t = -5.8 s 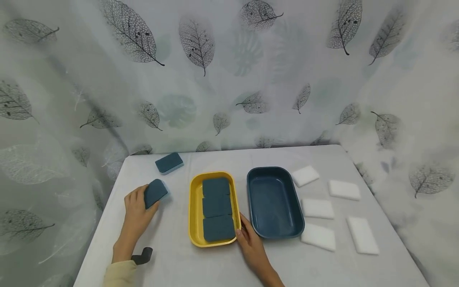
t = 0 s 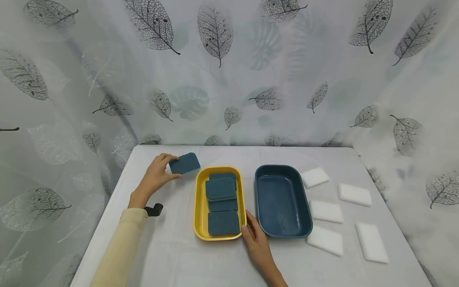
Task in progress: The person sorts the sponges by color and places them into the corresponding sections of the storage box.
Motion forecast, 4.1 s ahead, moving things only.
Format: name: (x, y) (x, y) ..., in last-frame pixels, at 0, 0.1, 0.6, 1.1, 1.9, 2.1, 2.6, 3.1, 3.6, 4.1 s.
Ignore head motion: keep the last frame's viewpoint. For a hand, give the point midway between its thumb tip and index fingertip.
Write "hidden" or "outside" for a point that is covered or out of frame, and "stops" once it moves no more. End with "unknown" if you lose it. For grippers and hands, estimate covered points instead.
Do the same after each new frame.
dark teal sponge: (184, 164) (186, 164) (194, 174) (210, 193) (215, 206) (213, 206) (208, 204) (206, 204) (204, 202) (207, 202)
yellow plastic tray: (220, 203) (220, 203) (220, 203) (220, 203) (214, 200) (212, 200) (207, 198) (206, 197) (203, 195) (202, 194)
left hand: (182, 169) (182, 169) (190, 179) (205, 198) (212, 211) (210, 210) (205, 209) (202, 209) (201, 206) (210, 200)
right hand: (245, 217) (245, 218) (245, 217) (245, 218) (236, 215) (234, 214) (229, 212) (227, 211) (225, 208) (236, 212)

